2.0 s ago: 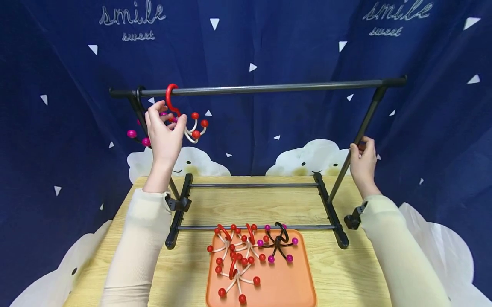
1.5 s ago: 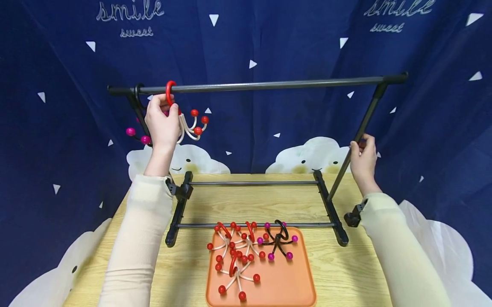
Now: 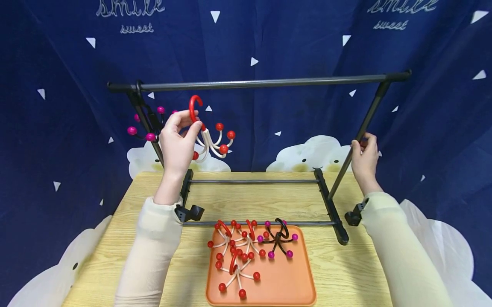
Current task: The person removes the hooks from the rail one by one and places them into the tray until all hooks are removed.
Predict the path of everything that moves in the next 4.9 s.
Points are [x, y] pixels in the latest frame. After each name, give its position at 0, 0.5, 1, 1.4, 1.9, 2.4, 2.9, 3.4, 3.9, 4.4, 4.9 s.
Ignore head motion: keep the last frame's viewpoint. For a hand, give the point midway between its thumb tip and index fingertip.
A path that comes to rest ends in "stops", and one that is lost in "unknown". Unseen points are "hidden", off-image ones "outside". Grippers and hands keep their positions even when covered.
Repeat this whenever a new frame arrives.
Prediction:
white multi-prong hanger with red hook and red balls: [206, 136] [224, 162] [238, 185] [247, 202] [263, 228] [275, 256] [275, 269] [271, 270] stops
left hand: [201, 117] [222, 143] [240, 170] [251, 189] [269, 218] [280, 247] [281, 261] [277, 265] [274, 267] stops

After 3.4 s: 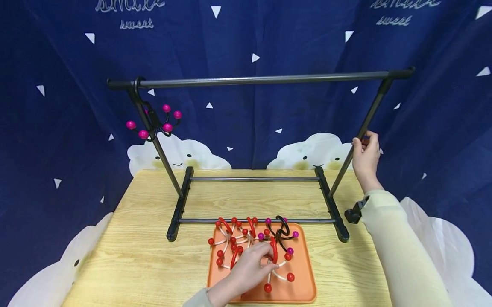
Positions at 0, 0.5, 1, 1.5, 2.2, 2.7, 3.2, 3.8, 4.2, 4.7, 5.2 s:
black multi-prong hanger with magenta balls: [154, 118] [154, 118] [154, 118] [154, 118] [154, 118] [154, 118] [154, 118] [153, 116] [158, 115] [168, 113] [190, 124]
left hand: [278, 263] [275, 264] [275, 267] [276, 266] [229, 188] [176, 130] [141, 96] [142, 88] [141, 87] [152, 84] [173, 93]

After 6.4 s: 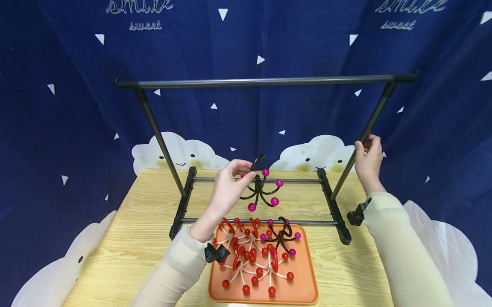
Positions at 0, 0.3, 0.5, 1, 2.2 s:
black multi-prong hanger with magenta balls: [258, 185] [271, 200] [278, 210] [301, 245] [305, 274]
left hand: [257, 170] [272, 187] [282, 197] [308, 233] [314, 265]

